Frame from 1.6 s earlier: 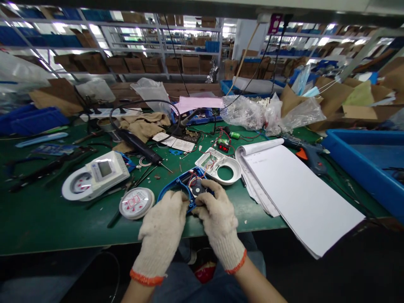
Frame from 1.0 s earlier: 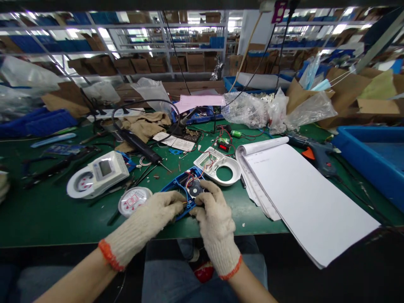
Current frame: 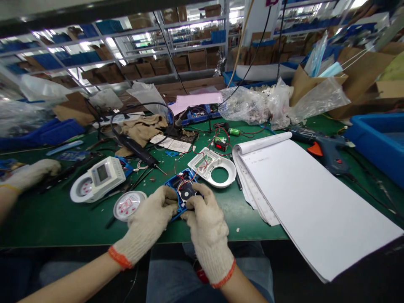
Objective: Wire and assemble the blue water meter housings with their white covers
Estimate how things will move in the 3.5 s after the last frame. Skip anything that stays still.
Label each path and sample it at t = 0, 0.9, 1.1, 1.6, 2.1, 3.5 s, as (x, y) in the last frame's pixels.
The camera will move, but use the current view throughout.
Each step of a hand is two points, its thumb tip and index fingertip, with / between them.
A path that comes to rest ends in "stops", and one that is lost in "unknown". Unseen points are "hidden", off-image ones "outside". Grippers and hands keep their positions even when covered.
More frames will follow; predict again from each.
blue water meter housing: (177, 193) (176, 194) (175, 194) (173, 195) (175, 193) (158, 173)
white meter cover with display: (213, 167) (213, 167) (213, 167) (213, 167) (213, 167) (208, 196)
right hand: (193, 209)/(188, 194) (190, 210)/(188, 201) (191, 211)/(189, 202) (187, 206)/(190, 204) (190, 201)/(189, 201) (200, 228)/(191, 231)

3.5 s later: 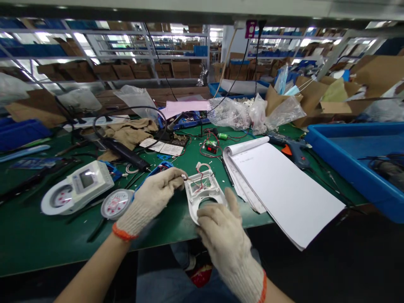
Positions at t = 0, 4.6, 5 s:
left hand: (181, 177)/(186, 179) (199, 183)/(198, 189) (200, 186)/(202, 188)
right hand: (202, 221)/(195, 224) (189, 214)/(185, 218) (193, 216)/(187, 217)

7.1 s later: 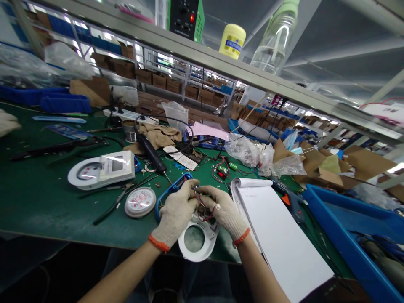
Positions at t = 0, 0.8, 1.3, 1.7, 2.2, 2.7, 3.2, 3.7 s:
blue water meter housing: (172, 194) (196, 184) stops
left hand: (193, 199)/(197, 183) (198, 184)/(202, 184) (189, 193)/(198, 190) (192, 193)/(192, 182) (195, 198)/(196, 195) (193, 198)/(199, 197) (199, 200)/(200, 194) (199, 213)/(203, 209)
right hand: (203, 196)/(197, 191) (240, 214)/(235, 205) (220, 210)/(218, 206) (196, 203)/(199, 200) (197, 204)/(195, 200) (197, 203)/(195, 204) (197, 202)/(196, 206) (228, 200)/(225, 195)

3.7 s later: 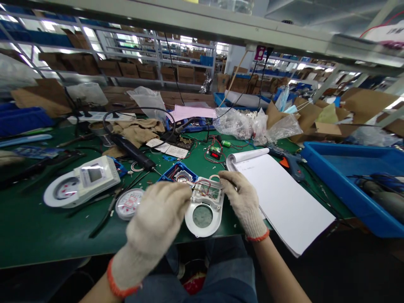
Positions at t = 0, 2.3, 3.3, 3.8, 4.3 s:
white meter cover with display: (205, 208) (190, 205) (184, 216) (190, 215) (197, 214)
white plastic ring: (215, 179) (212, 183) (227, 187) stops
left hand: (190, 200)/(195, 195) (173, 205)/(167, 209) unknown
right hand: (221, 180)/(217, 175) (223, 177)/(221, 174) (191, 184)/(190, 182) (195, 179)/(193, 182) (186, 196)/(189, 188)

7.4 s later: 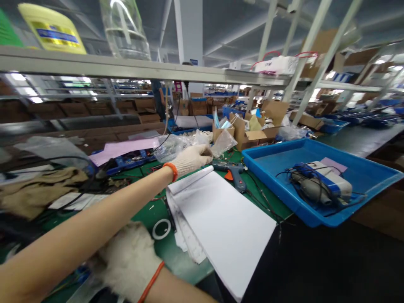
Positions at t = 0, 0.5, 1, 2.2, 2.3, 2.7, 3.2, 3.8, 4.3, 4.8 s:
red test lead with white connector: hidden hidden (122, 189) (114, 199) (116, 197) (115, 202) (122, 202) (112, 209) (114, 215) (118, 206)
left hand: (212, 160)/(212, 159) (56, 232)/(76, 217) (107, 243)/(120, 230) (98, 207)/(107, 208) (98, 207)/(108, 208) (108, 210)/(116, 213) (108, 214)/(115, 216) (104, 211)/(112, 212) (108, 215)/(116, 216) (105, 209)/(110, 203)

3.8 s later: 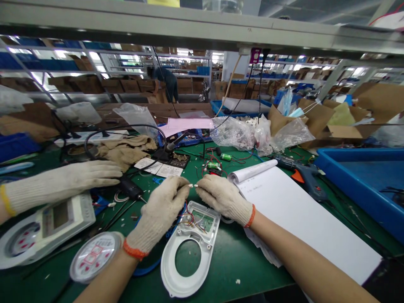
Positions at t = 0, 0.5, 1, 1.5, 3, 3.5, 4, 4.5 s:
white meter cover with display: (191, 247) (191, 247) (191, 247) (194, 239) (170, 228) (169, 224) (164, 233) (163, 234)
white plastic ring: (227, 217) (227, 217) (227, 217) (227, 217) (215, 225) (211, 239) (213, 254) (212, 257)
red test lead with white connector: (196, 186) (195, 191) (196, 183) (197, 206) stops
left hand: (187, 185)/(189, 187) (189, 189)/(190, 192) (187, 184)/(188, 178) (176, 233)/(180, 220) (137, 246)/(135, 229) (141, 237)/(138, 224) stops
right hand: (197, 191)/(198, 193) (195, 196)/(203, 199) (199, 182)/(197, 174) (217, 183)/(206, 182) (222, 245)/(217, 238) (209, 235)/(205, 233) stops

